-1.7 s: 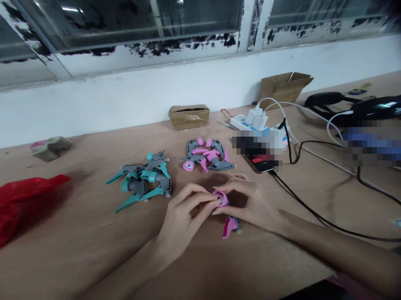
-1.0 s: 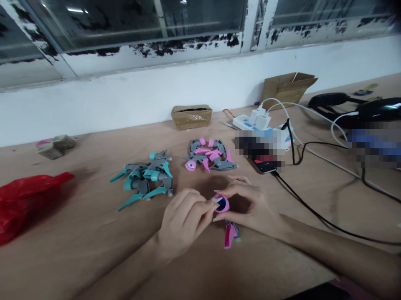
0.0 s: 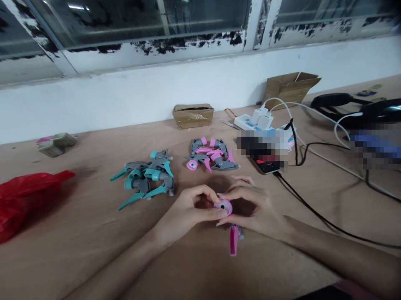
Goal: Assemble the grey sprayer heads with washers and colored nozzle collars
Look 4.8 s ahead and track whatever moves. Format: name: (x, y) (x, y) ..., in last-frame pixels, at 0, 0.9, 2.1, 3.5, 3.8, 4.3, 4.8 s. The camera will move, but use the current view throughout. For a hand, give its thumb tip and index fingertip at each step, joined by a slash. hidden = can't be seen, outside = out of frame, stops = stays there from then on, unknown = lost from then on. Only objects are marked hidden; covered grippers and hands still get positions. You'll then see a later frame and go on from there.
grey sprayer head with pink collar and trigger: (232, 223) (232, 225) (231, 221) (242, 204) (254, 200) (270, 215) (258, 168)
small white washer: (223, 207) (221, 212) hidden (236, 191) (250, 186) (263, 198) (258, 155)
left hand: (225, 212)/(221, 210) (218, 216)/(218, 216) (216, 215)/(217, 217) (215, 178)/(207, 158) (232, 156)/(216, 137) (232, 164)/(216, 145) unknown
right hand: (221, 222)/(222, 202) (220, 228)/(220, 209) (221, 220)/(221, 206) (230, 204)/(234, 185) (243, 199)/(253, 179) (255, 214)/(263, 206) (255, 168)/(257, 159)

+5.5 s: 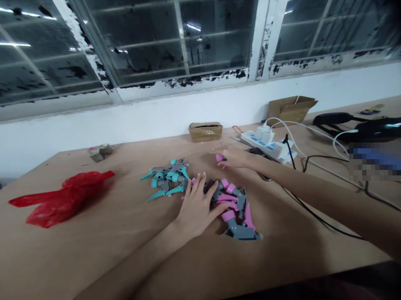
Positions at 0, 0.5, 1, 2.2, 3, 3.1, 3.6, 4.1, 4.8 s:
grey sprayer head with pink collar and trigger: hidden hidden hidden (243, 226) (244, 227) (244, 227) (244, 219) (247, 221) (248, 216)
small white washer: hidden hidden hidden (246, 230) (235, 220) hidden hidden hidden hidden
left hand: (229, 207)/(220, 183) (214, 217)/(216, 198) (184, 191)/(186, 179) (225, 212)/(241, 230) (228, 229)/(234, 218) (224, 222)/(233, 220) (221, 212)/(232, 213) (222, 208)/(235, 211) (224, 209)/(237, 207)
right hand: (219, 164)/(212, 157) (235, 249)/(218, 190) (212, 233)/(205, 195) (244, 241)/(225, 218) (246, 243)/(235, 223) (245, 244)/(235, 223) (235, 222)/(236, 212) (239, 227)/(237, 213) (239, 219)/(239, 208)

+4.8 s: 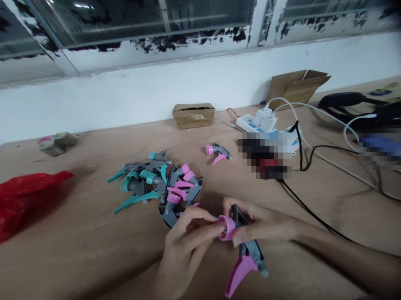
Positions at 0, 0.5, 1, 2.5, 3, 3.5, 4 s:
grey sprayer head with pink collar and trigger: (243, 242) (242, 247) (242, 249) (237, 230) (234, 226) (232, 226) (232, 229)
small white washer: hidden hidden hidden (220, 230) (213, 219) (216, 218) (220, 222)
left hand: (211, 231)/(228, 231) (210, 229)/(223, 234) (211, 234)/(222, 241) (205, 226)/(213, 236) (204, 220)/(207, 218) (210, 224)/(211, 224) (214, 230)/(222, 229)
right hand: (231, 248)/(231, 226) (231, 256)/(229, 231) (232, 262)/(230, 233) (229, 238)/(229, 221) (230, 230)/(228, 214) (224, 237)/(225, 216) (226, 240)/(228, 219)

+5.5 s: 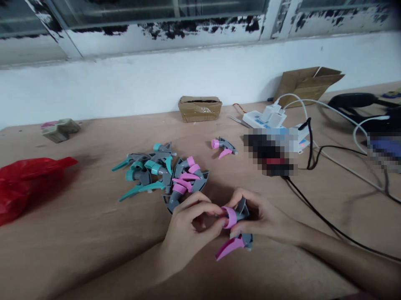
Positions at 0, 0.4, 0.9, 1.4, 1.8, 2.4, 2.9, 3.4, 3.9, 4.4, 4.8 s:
grey sprayer head with pink collar and trigger: (239, 226) (239, 218) (247, 229) (246, 178) (236, 164) (233, 159) stops
grey sprayer head with pink collar and trigger: (181, 174) (181, 174) (181, 174) (181, 174) (181, 174) (180, 173) (228, 237) (246, 244) (241, 237) stops
small white washer: hidden hidden hidden hidden hidden hidden (215, 212) (230, 228) (227, 222) (228, 223) (227, 226)
left hand: (222, 219)/(224, 218) (225, 220)/(238, 212) (237, 233)/(239, 211) (240, 177)/(234, 167) (204, 155)/(202, 152) (189, 162)/(196, 159) (224, 220)/(222, 205) (231, 246)/(228, 228) (228, 238)/(231, 226) (229, 236)/(233, 225) (228, 237)/(230, 231)
right hand: (231, 238)/(233, 215) (240, 231)/(238, 209) (240, 231)/(236, 213) (249, 174)/(251, 162) (230, 191)/(229, 175) (233, 191)/(227, 178) (229, 185)/(212, 176) (217, 199)/(217, 212) (218, 195)/(219, 209) (219, 196)/(221, 212) (219, 197)/(220, 214)

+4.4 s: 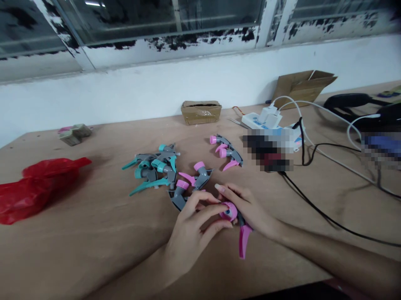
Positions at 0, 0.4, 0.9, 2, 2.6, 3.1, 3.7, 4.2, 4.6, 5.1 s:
grey sprayer head with pink collar and trigger: (239, 220) (238, 222) (238, 224) (238, 208) (231, 197) (232, 199) (230, 200) (228, 208) (229, 210) (229, 213)
small white washer: (227, 212) (227, 214) (226, 216) (213, 202) (213, 202) (212, 202) (210, 193) (221, 200) stops
left hand: (228, 221)/(232, 212) (228, 223)/(229, 217) (229, 226)/(227, 221) (208, 202)/(209, 196) (206, 206)/(215, 206) (204, 205)/(213, 206) (203, 201)/(213, 192) (210, 208)/(221, 204) (215, 210)/(221, 206) (217, 211)/(223, 209)
right hand: (219, 188)/(221, 203) (219, 188)/(220, 204) (219, 188)/(221, 205) (228, 179)/(224, 190) (219, 201)/(222, 182) (220, 213)/(219, 178) (216, 207)/(219, 195) (214, 211)/(214, 196) (217, 215)/(214, 200) (216, 218)/(216, 203)

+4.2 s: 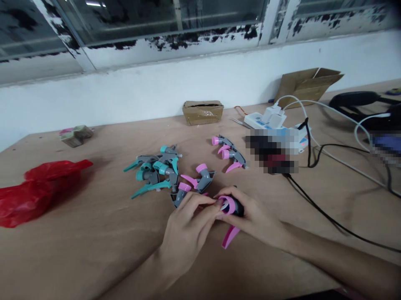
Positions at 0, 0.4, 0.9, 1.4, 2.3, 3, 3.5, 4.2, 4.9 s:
grey sprayer head with pink collar and trigger: (232, 213) (233, 216) (233, 219) (234, 216) (232, 217) (233, 213) (232, 219) (230, 221) (244, 187)
left hand: (214, 213)/(225, 208) (218, 215)/(225, 211) (221, 216)/(227, 214) (224, 217)/(225, 215) (216, 215)/(221, 214) (218, 213)/(226, 210) (226, 235)/(234, 219) (229, 236)/(231, 219) (189, 198)/(194, 195)
right hand: (218, 216)/(217, 200) (220, 220)/(217, 204) (219, 223)/(219, 207) (222, 219)/(221, 205) (222, 220)/(217, 206) (222, 214)/(219, 199) (223, 224)/(216, 202) (221, 225)/(217, 205) (228, 185)/(230, 174)

